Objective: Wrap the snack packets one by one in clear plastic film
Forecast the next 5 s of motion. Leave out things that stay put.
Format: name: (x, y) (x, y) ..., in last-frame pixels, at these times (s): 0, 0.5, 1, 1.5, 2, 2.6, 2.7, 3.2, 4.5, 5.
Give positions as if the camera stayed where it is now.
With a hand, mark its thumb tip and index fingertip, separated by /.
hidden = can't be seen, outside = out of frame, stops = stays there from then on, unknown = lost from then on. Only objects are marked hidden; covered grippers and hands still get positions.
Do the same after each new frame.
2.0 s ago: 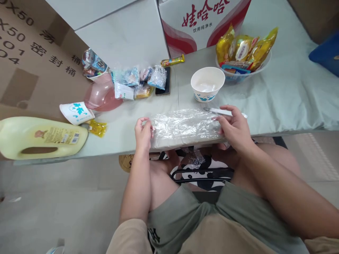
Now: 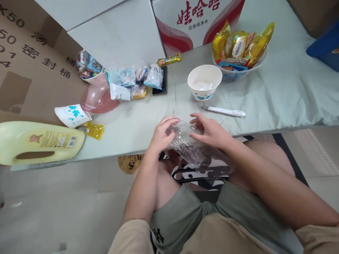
clear plastic film sheet: (188, 141) (188, 139) (187, 139) (190, 127) (186, 117) (188, 126) (188, 126) (185, 127) (186, 121) (184, 123)
left hand: (172, 131)/(180, 122) (177, 126)/(173, 115) (180, 129)/(175, 116) (182, 128)/(178, 120) (181, 128)/(178, 118) (174, 124)/(165, 112) (175, 124)/(169, 117) (173, 125)/(171, 118) (178, 126)/(177, 121) (174, 121)/(172, 119)
right hand: (192, 134)/(188, 119) (192, 128)/(189, 121) (191, 125)/(192, 114) (201, 116)/(205, 100) (193, 123)/(196, 121) (199, 116)/(205, 99) (196, 122)/(203, 99) (198, 126)/(193, 116) (195, 122)/(198, 121) (198, 120)/(196, 115)

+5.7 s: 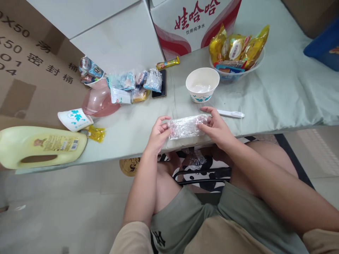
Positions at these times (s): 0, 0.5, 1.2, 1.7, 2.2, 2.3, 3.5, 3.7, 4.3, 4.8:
clear plastic film sheet: (185, 127) (187, 124) (184, 134) (187, 132) (188, 135) (188, 133) (186, 124) (185, 121) (204, 82) (200, 86)
left hand: (174, 131)/(169, 120) (181, 131)/(178, 123) (184, 133)/(184, 132) (188, 136)/(186, 129) (188, 137)/(186, 130) (188, 137)/(186, 132) (189, 128)/(183, 125) (188, 124)/(180, 122) (195, 84)/(199, 80) (178, 57)/(179, 57)
right hand: (196, 126)/(199, 111) (194, 129)/(198, 128) (189, 136)/(190, 128) (191, 134)/(191, 123) (191, 132)/(193, 129) (191, 132)/(194, 127) (192, 125)/(194, 127) (195, 121)/(194, 122) (200, 118)/(196, 120) (200, 119)/(194, 122)

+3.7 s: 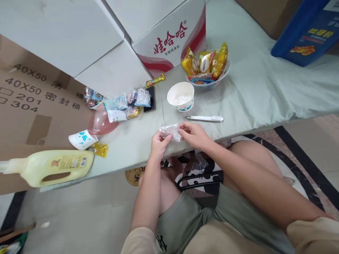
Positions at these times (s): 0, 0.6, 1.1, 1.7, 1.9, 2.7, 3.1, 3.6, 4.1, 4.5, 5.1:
clear plastic film sheet: (171, 132) (183, 95) (181, 99) stops
clear plastic film sheet: (142, 97) (142, 97) (142, 97) (143, 97) (144, 97) (173, 125) (162, 125) (166, 125) (154, 125) (170, 126) (165, 132)
blue snack packet: (142, 99) (142, 99) (142, 99) (143, 98) (145, 98) (172, 126) (161, 126) (163, 126) (153, 126) (167, 126) (172, 134)
white utility knife: (204, 119) (204, 119) (204, 119) (204, 119) (204, 119) (204, 119) (204, 119) (186, 126) (177, 131) (188, 123) (189, 125)
left hand: (173, 134)/(168, 132) (175, 98)/(176, 95) (157, 79)/(159, 79) (149, 106)/(147, 101) (146, 103)/(141, 104) (169, 126)/(165, 129) (163, 129)/(155, 124) (167, 134)/(156, 122) (153, 128)/(144, 125) (168, 131)/(163, 127) (154, 128)/(152, 131)
right hand: (178, 131)/(177, 132) (182, 128)/(179, 130) (182, 129)/(178, 131) (178, 133)/(175, 135) (178, 133)/(174, 135) (182, 134)/(173, 129) (185, 130)/(182, 129) (188, 129)/(185, 128) (181, 131)/(179, 132) (192, 123)/(187, 118) (177, 137)/(172, 129)

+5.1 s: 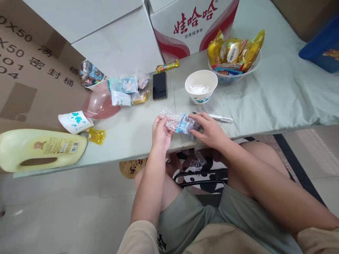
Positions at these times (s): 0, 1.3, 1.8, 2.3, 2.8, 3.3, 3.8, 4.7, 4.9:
left hand: (168, 116)/(164, 120) (160, 120)/(160, 122) (167, 129)/(162, 124) (163, 122)/(161, 126) (163, 121)/(155, 128) (165, 121)/(156, 129) (165, 122)/(160, 129) (166, 125)/(167, 121) (166, 126)/(166, 120)
right hand: (191, 129)/(186, 119) (202, 123)/(196, 116) (205, 119)/(199, 119) (198, 124)/(195, 125) (200, 124)/(202, 124) (197, 130)/(208, 134) (199, 130)/(199, 128) (201, 131)/(197, 124) (203, 132)/(197, 123)

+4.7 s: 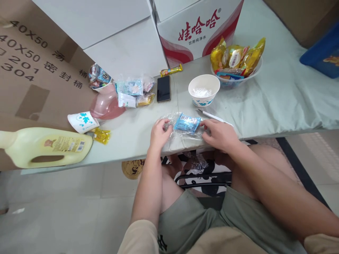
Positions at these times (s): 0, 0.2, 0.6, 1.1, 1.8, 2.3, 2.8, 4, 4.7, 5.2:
clear plastic film sheet: (183, 128) (183, 128) (183, 130) (183, 130) (183, 130) (182, 131) (181, 132) (183, 133) (184, 135) (183, 136)
blue snack packet: (187, 123) (187, 123) (187, 123) (187, 123) (187, 124) (187, 124) (186, 124) (186, 124) (185, 130) (184, 132)
left hand: (170, 126)/(170, 122) (169, 127)/(169, 121) (168, 130)/(166, 118) (167, 132)/(167, 118) (166, 127)/(169, 121) (165, 125)/(166, 122) (160, 120)/(162, 122) (175, 126)/(172, 125) (174, 135)/(178, 126) (173, 136)/(178, 128)

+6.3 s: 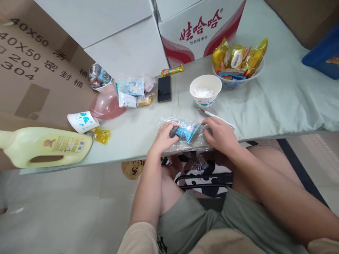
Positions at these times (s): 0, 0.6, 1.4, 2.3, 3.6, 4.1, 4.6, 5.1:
clear plastic film sheet: (185, 136) (191, 133) (194, 129) (188, 130) (187, 128) (186, 129) (194, 121) (198, 120)
blue snack packet: (185, 131) (184, 130) (186, 131) (188, 130) (247, 107) (250, 106) stops
left hand: (175, 136)/(179, 128) (175, 136)/(179, 127) (175, 135)/(180, 127) (179, 132)/(182, 125) (172, 123)/(176, 123) (164, 120)/(167, 120) (181, 144)/(184, 131) (172, 134)/(174, 128)
right hand: (206, 128)/(201, 125) (216, 121)/(213, 120) (226, 111)/(227, 111) (194, 139)/(190, 126) (239, 117)/(253, 106) (206, 143)/(203, 143) (221, 114)/(221, 117) (230, 108)/(229, 112)

